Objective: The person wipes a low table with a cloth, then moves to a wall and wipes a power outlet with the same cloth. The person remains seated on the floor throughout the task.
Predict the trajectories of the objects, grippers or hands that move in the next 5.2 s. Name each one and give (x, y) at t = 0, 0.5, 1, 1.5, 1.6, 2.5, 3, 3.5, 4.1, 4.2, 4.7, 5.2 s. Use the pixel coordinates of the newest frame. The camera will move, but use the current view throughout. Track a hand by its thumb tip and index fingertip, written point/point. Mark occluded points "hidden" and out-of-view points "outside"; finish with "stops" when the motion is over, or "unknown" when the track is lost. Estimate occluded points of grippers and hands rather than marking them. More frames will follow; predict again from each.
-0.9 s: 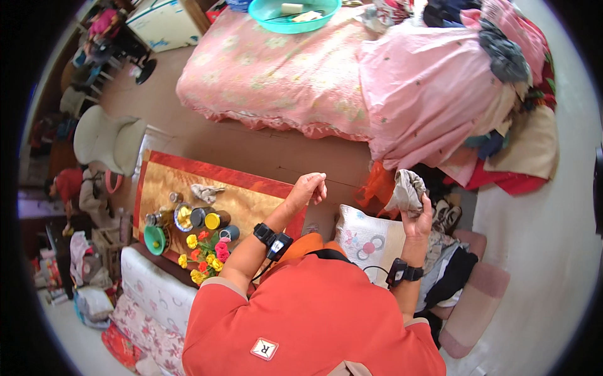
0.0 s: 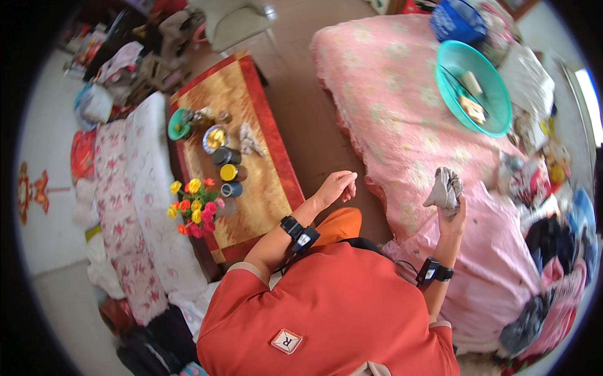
crumpled gray cloth: (446, 191) (396, 72) (344, 21) outside outside outside outside outside outside outside (217, 6) (216, 25)
left hand: (352, 173)/(348, 187) (287, 105)/(290, 117) (253, 77)/(257, 82) (231, 32)/(236, 35) (229, 26)/(233, 29) outside outside outside outside outside outside outside
right hand: (460, 195)/(454, 187) (413, 69)/(404, 65) (356, 13)/(351, 14) outside outside outside outside outside outside outside (217, 4)/(214, 9) (212, 24)/(211, 28)

